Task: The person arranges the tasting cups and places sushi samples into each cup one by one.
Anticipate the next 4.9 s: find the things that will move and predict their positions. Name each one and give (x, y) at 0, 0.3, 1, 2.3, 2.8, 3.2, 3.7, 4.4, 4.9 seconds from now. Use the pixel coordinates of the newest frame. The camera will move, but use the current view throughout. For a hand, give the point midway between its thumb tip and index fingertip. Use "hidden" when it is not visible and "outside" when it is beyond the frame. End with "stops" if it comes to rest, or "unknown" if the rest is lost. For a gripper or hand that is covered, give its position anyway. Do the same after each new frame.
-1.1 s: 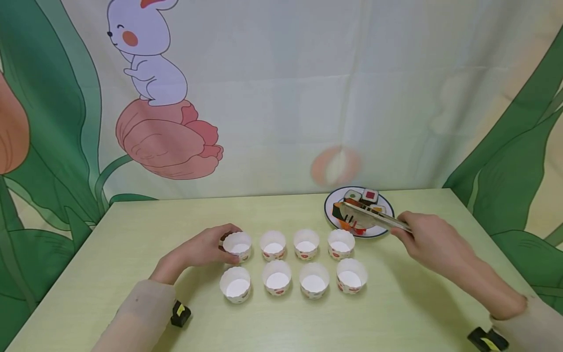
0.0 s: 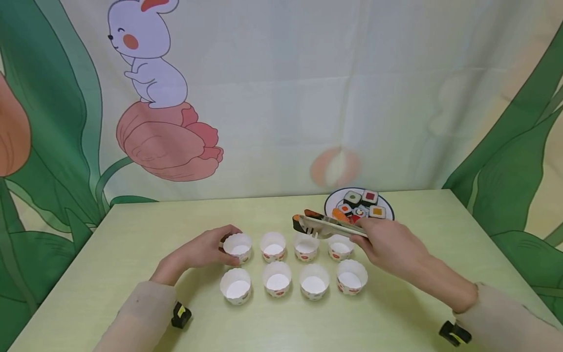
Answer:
metal serving tongs: (334, 228) (327, 226) (312, 230) (277, 233) (270, 236) (265, 237) (262, 240) (264, 239) (280, 234)
orange-topped seaweed gunkan sushi: (303, 224) (296, 223) (280, 228) (246, 234) (240, 238) (236, 239) (235, 242) (240, 248) (240, 248)
right hand: (342, 232) (334, 230) (321, 233) (292, 236) (285, 237) (282, 238) (280, 240) (280, 239) (290, 234)

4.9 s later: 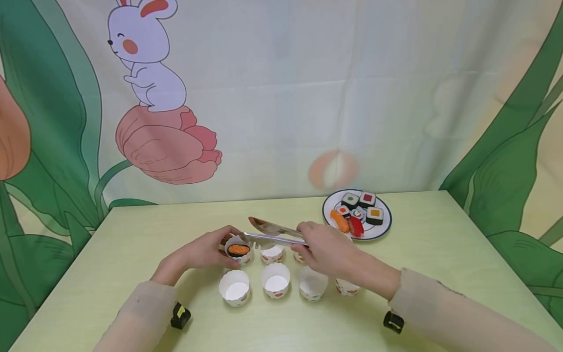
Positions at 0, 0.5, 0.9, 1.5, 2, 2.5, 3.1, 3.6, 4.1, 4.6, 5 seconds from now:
metal serving tongs: (278, 236) (294, 230) (310, 226) (334, 222) (349, 222) (361, 219) (377, 221) (382, 226) (384, 227) stops
left hand: (240, 243) (242, 242) (243, 242) (248, 238) (255, 235) (264, 237) (266, 238) (269, 239) stops
right hand: (288, 236) (302, 232) (316, 230) (336, 226) (349, 227) (359, 226) (374, 227) (378, 232) (382, 233) stops

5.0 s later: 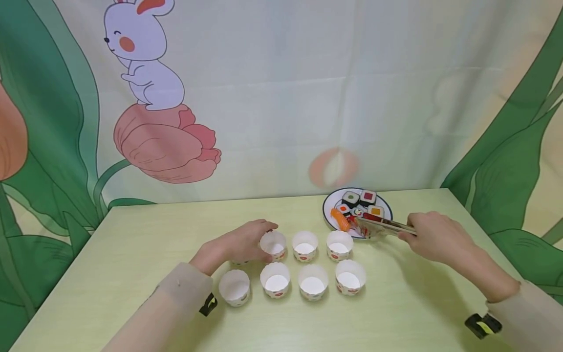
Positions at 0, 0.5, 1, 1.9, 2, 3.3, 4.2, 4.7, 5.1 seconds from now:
metal serving tongs: (387, 226) (388, 224) (387, 218) (367, 219) (362, 219) (334, 230) (322, 234) (314, 238) (309, 238)
red nigiri sushi: (358, 225) (358, 223) (356, 214) (331, 213) (326, 213) (297, 226) (284, 233) (279, 237) (274, 238)
right hand: (384, 229) (385, 230) (386, 225) (368, 224) (365, 225) (341, 233) (330, 237) (325, 242) (321, 242)

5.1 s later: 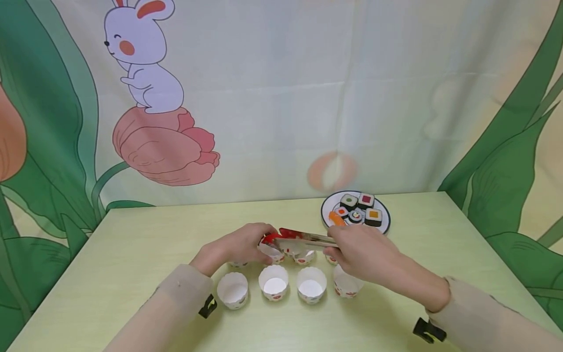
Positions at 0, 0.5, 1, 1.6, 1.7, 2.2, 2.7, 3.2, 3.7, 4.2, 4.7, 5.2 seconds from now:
metal serving tongs: (307, 241) (303, 245) (303, 246) (308, 241) (309, 240) (317, 237) (330, 235) (343, 229) (354, 227) (362, 224) (373, 219) (385, 217)
left hand: (270, 240) (270, 243) (270, 245) (270, 241) (270, 241) (270, 241) (270, 240) (271, 239) (274, 238) (280, 236) (288, 236) (294, 238)
right hand: (320, 244) (316, 248) (314, 250) (318, 244) (319, 244) (325, 240) (335, 238) (344, 235) (354, 232) (360, 230) (370, 228) (380, 223)

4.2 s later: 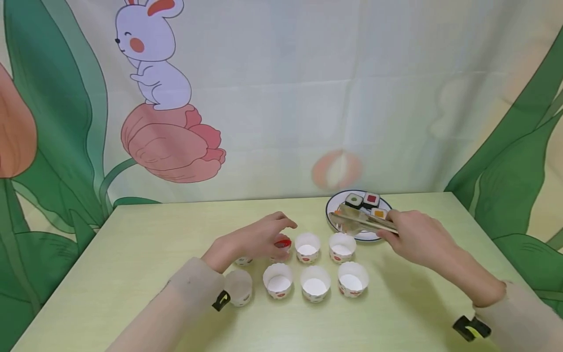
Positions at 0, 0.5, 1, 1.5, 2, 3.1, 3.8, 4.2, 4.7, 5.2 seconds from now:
metal serving tongs: (367, 221) (379, 217) (390, 215) (397, 214) (399, 213) (399, 217) (403, 215) (396, 216) (385, 220) (377, 223)
square sushi roll with yellow center: (379, 214) (379, 214) (379, 214) (379, 214) (377, 215) (377, 216) (376, 214) (368, 212) (356, 217) (346, 220)
left hand: (286, 233) (293, 233) (299, 236) stops
right hand: (366, 227) (375, 225) (385, 221) (393, 219) (395, 219) (395, 223) (397, 220) (390, 221) (382, 224) (375, 228)

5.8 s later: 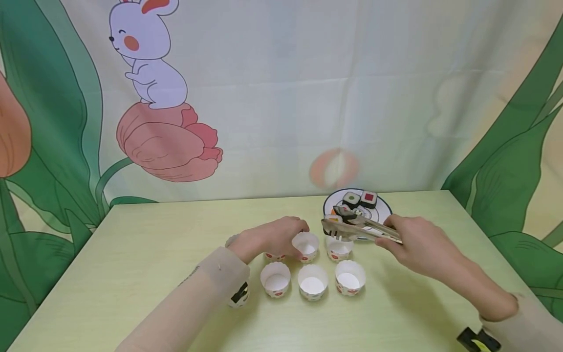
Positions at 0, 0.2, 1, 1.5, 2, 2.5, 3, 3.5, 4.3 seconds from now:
metal serving tongs: (363, 227) (357, 229) (346, 234) (337, 235) (334, 236) (333, 236) (342, 231) (360, 224) (387, 216)
square sushi roll with yellow center: (332, 225) (327, 227) (315, 233) (307, 236) (305, 238) (303, 248) stops
left hand: (298, 237) (298, 237) (297, 236) (291, 238) (287, 238) (287, 240) (293, 238) (301, 234) (313, 230)
right hand: (363, 230) (359, 232) (348, 235) (341, 235) (336, 237) (336, 237) (344, 232) (359, 228) (381, 222)

